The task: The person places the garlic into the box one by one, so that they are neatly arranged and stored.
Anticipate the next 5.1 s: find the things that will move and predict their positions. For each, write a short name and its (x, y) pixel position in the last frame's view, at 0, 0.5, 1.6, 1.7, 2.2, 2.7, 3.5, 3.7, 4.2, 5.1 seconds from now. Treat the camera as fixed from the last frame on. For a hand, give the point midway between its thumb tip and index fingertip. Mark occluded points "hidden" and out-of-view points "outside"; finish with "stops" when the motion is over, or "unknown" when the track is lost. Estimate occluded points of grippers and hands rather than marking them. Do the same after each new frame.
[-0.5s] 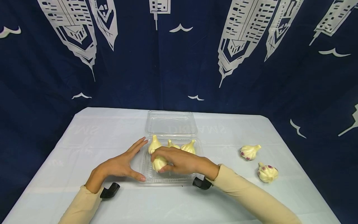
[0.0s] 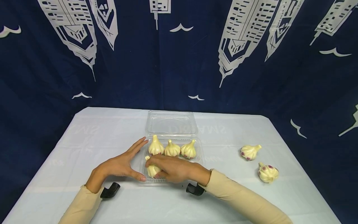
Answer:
right hand: (154, 173) (153, 172) (157, 166) (158, 165) (176, 154) (207, 141) (250, 131) (254, 135) (252, 140) (249, 144)

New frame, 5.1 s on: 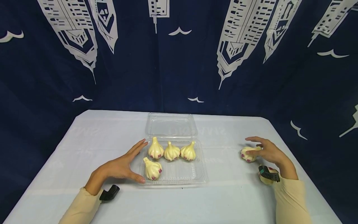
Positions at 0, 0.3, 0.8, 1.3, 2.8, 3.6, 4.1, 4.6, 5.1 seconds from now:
white garlic bulb with purple marks: (249, 154) (249, 154) (249, 154) (247, 152) (225, 145) (208, 147) (194, 155) (181, 163) (176, 170)
right hand: (249, 146) (249, 147) (247, 150) (246, 149) (223, 143) (208, 144) (192, 154) (180, 162) (173, 168)

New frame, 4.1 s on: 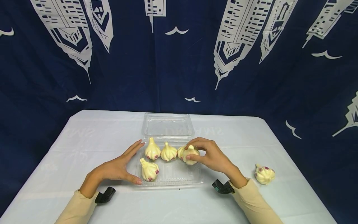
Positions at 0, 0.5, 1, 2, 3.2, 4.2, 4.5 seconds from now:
white garlic bulb with purple marks: (191, 156) (178, 164) (173, 170) stops
right hand: (190, 154) (177, 163) (170, 169) (169, 171) (212, 155) (256, 165) (261, 171)

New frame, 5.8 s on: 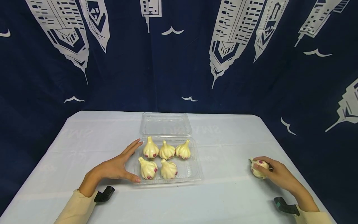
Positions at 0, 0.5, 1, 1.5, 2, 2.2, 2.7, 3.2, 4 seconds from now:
white garlic bulb with purple marks: (260, 169) (251, 162) (238, 156) (223, 152) (206, 153) (199, 155) (188, 162) (185, 166) (186, 166)
right hand: (257, 163) (250, 156) (237, 152) (222, 151) (205, 152) (197, 154) (186, 163) (183, 165) (186, 157)

